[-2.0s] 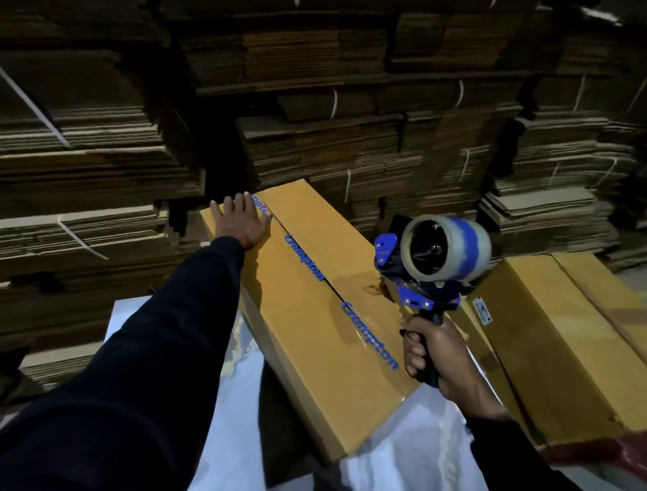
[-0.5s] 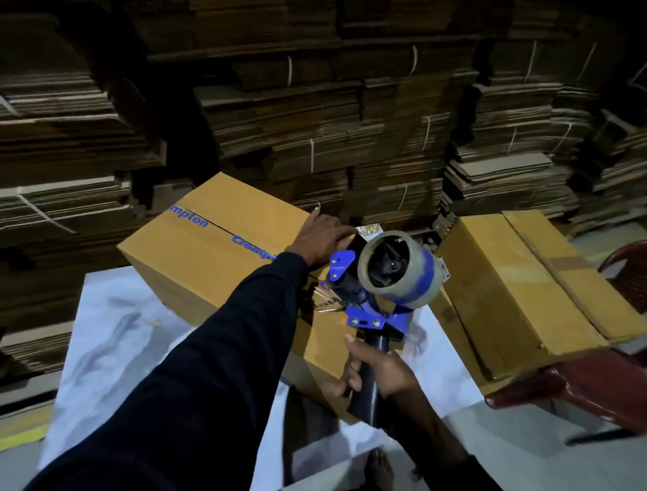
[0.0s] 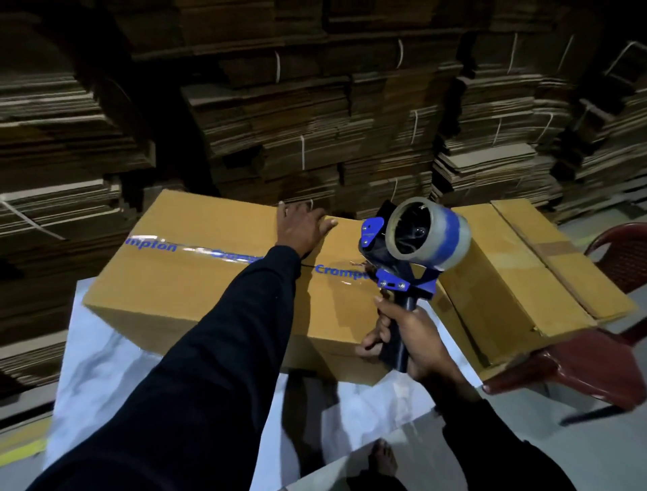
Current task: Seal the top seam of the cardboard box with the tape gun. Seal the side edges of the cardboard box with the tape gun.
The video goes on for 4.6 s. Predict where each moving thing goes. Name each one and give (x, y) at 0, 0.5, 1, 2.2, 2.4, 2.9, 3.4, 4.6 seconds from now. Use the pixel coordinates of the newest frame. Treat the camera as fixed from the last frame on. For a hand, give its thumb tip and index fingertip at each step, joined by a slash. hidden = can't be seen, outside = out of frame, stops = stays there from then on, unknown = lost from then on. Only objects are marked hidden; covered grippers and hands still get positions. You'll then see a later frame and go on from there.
cardboard box with blue Crompton tape: (248, 283) (237, 325) (246, 326) (239, 325) stops
blue and black tape gun: (406, 265) (419, 225) (410, 169) (390, 189) (390, 191) (391, 196) (393, 202) (407, 214)
left hand: (333, 221)/(320, 217) (300, 223)/(282, 229) (332, 221)/(323, 200) (356, 213)/(352, 205) (353, 213)/(352, 204) (351, 210)/(348, 201) (347, 208)/(346, 212) (348, 206)/(345, 206)
right hand: (373, 301)/(387, 328) (402, 260)/(417, 275) (395, 201)/(412, 203) (380, 224)/(396, 227) (379, 224)/(393, 229) (374, 228)/(385, 234) (385, 243)/(392, 237) (412, 263)/(415, 257)

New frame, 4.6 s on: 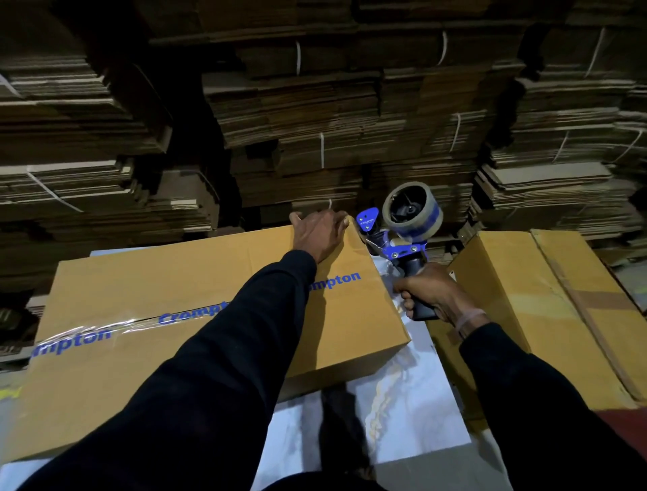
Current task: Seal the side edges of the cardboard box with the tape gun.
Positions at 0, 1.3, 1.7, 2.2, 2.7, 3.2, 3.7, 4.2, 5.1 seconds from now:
blue and black tape gun: (402, 238) (420, 268) (429, 287) (444, 313) (457, 338) (454, 345) (452, 349) (449, 339) (448, 329)
left hand: (343, 218)/(343, 217) (350, 227)/(344, 215) (349, 228)/(345, 214) (350, 229)/(346, 217) (349, 228)/(347, 217) (345, 228)/(345, 218) (365, 343)/(345, 266) (382, 355)/(370, 292) (384, 347)/(376, 290)
right hand: (399, 294)/(402, 289) (414, 324)/(420, 318) (419, 345)/(433, 343) (439, 382)/(452, 380) (444, 412)/(468, 414) (442, 413)/(456, 413) (433, 416)/(445, 417) (428, 401)/(443, 405) (430, 393)/(443, 403)

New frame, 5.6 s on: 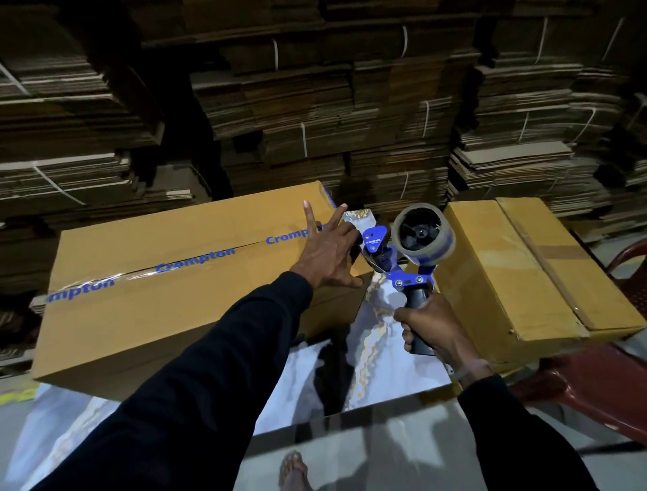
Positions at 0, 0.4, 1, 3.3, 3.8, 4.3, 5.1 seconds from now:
blue and black tape gun: (409, 263) (419, 288) (417, 302) hidden (396, 311) (393, 307) (391, 299)
left hand: (363, 284)/(352, 241) (362, 283)/(353, 242) (360, 286)/(356, 240) (344, 296)/(361, 247) (338, 288)/(359, 251) (343, 296)/(359, 249) (337, 298)/(358, 248)
right hand: (392, 309)/(407, 316) (404, 343)/(411, 345) (389, 350)/(404, 354) unknown

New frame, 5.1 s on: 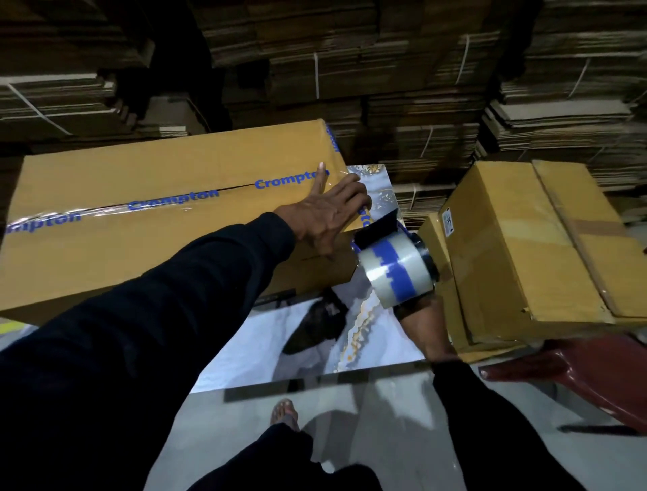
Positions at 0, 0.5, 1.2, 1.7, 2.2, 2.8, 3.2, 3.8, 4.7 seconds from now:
blue and black tape gun: (394, 263) (388, 271) (401, 290) (394, 300) (390, 289) (387, 292) stops
left hand: (333, 257)/(362, 203) (344, 254)/(366, 203) (339, 258)/(368, 195) (345, 252)/(369, 175) (347, 231)/(360, 173) (341, 236)/(348, 170) (343, 234)/(349, 170) (340, 235)/(349, 170) (344, 229)/(348, 171)
right hand: (395, 296)/(399, 287) (409, 305)/(411, 299) (380, 346)/(400, 350) (371, 350)/(398, 352) (368, 330)/(390, 332) (362, 310)/(372, 328) (411, 227)/(417, 221) (394, 257)/(393, 257) (401, 288)/(412, 308)

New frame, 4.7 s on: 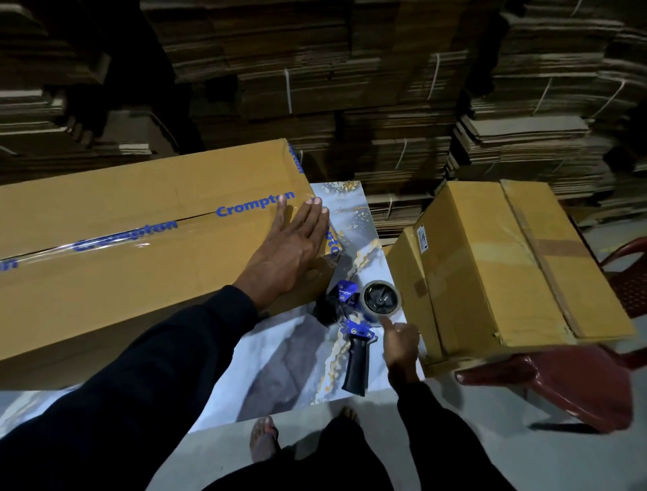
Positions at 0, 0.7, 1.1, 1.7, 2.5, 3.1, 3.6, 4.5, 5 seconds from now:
blue and black tape gun: (363, 319) (380, 303) (401, 269) (399, 242) (385, 230) (358, 208) (354, 183) (379, 140) (345, 154)
left hand: (318, 263)/(320, 206) (307, 266)/(325, 218) (325, 253)/(329, 241) (352, 212)/(344, 211) (336, 194)/(330, 193) (321, 176)/(312, 170) (305, 171)/(301, 159) (297, 151)/(298, 158) (285, 143)/(286, 146)
right hand: (378, 315)/(389, 334) (361, 341)/(361, 344) (377, 309)/(379, 311) (373, 288)/(376, 290) (364, 271)/(366, 274) (354, 256)/(353, 254) (365, 227)/(355, 232) (350, 160)/(352, 163) (308, 177)/(309, 179)

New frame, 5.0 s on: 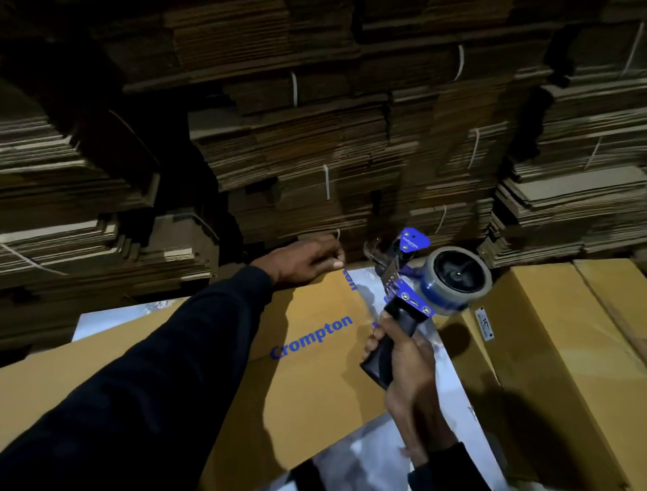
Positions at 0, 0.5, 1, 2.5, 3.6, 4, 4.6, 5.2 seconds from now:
cardboard box with blue Crompton tape: (192, 397) (192, 397) (192, 397) (192, 397) (218, 379) (235, 375) (244, 377) (262, 359)
blue and black tape gun: (420, 292) (423, 296) (421, 295) (448, 264) (313, 325) (261, 357) (259, 357) (185, 445)
left hand: (341, 263)/(340, 263) (336, 240)/(327, 258) (333, 244)/(330, 249) (413, 397)/(415, 394) outside/(256, 401) outside/(118, 450) outside/(122, 401) (63, 374)/(55, 333)
right hand: (376, 316)/(379, 318) (380, 318)/(384, 330) (377, 321)/(383, 331) (416, 309)/(419, 306) (293, 376)/(300, 379) (239, 410)/(245, 404) (242, 406)/(248, 402) outside

